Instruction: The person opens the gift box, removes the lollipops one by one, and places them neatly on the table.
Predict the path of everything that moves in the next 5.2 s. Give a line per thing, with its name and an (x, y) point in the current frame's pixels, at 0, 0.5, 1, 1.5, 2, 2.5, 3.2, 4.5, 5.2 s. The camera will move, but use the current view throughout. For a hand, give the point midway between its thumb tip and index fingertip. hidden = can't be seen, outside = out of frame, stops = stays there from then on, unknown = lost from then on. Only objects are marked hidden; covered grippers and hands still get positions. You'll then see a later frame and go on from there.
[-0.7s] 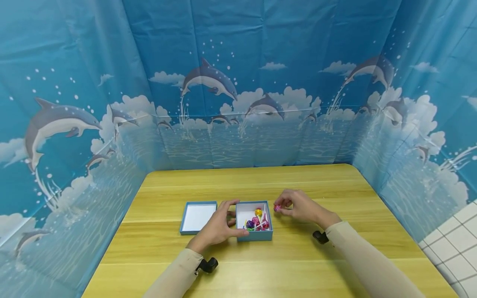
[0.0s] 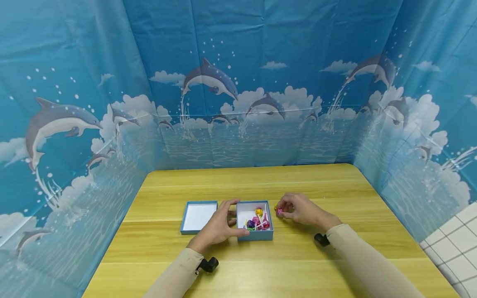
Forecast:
right hand: (286, 212) (285, 214) (286, 212) (282, 207) (272, 208) (261, 214) (257, 224) stops

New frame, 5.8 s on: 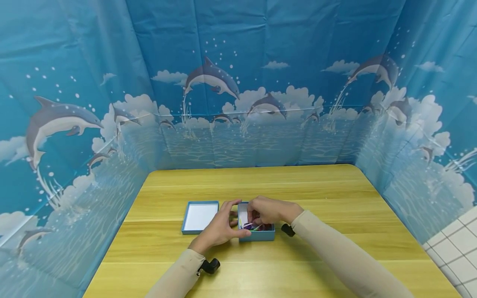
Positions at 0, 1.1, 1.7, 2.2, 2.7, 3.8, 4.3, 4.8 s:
pink lollipop: hidden (256, 217) (255, 215) (260, 214) (263, 212) (266, 210) (269, 211) (273, 212)
right hand: (259, 223) (257, 213) (263, 213) (267, 212) (271, 211) (280, 211) (284, 212) (287, 213)

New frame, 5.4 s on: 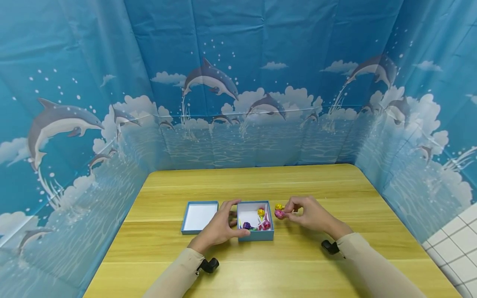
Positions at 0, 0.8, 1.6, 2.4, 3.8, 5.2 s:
right hand: (293, 215) (296, 221) (296, 222) (297, 222) (287, 216) (254, 219)

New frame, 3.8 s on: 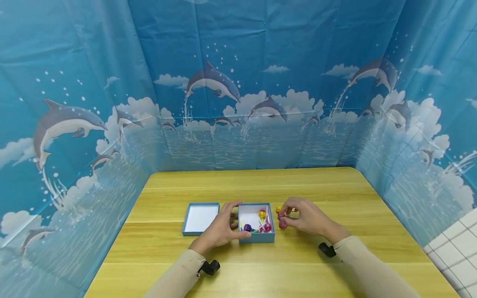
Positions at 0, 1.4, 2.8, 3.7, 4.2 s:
right hand: (288, 218) (255, 221) (252, 230) stops

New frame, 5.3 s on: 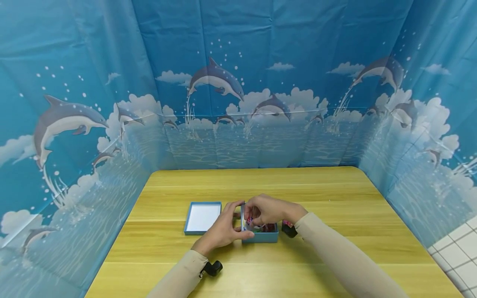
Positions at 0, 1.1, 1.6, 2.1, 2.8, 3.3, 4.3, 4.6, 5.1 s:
purple lollipop: (250, 222) (251, 218) (254, 215) (258, 211) (266, 210) (273, 213) (283, 219) (285, 222) (287, 224)
right hand: (256, 222) (257, 220) (260, 217) (263, 213) (271, 213) (278, 215) (288, 220) (289, 223) (291, 226)

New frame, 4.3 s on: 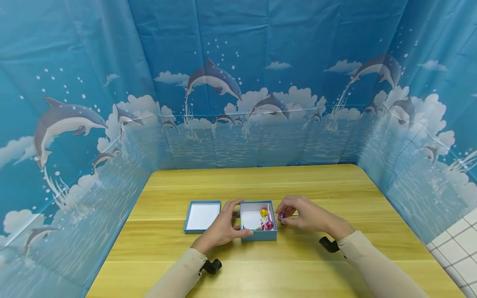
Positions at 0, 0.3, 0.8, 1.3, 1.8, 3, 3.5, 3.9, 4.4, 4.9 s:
purple lollipop: (281, 217) (283, 219) (285, 222) (286, 225) (287, 228) stops
right hand: (286, 218) (288, 221) (290, 224) (292, 227) (291, 230) (292, 228) (290, 225) (285, 219) (274, 215) (265, 218)

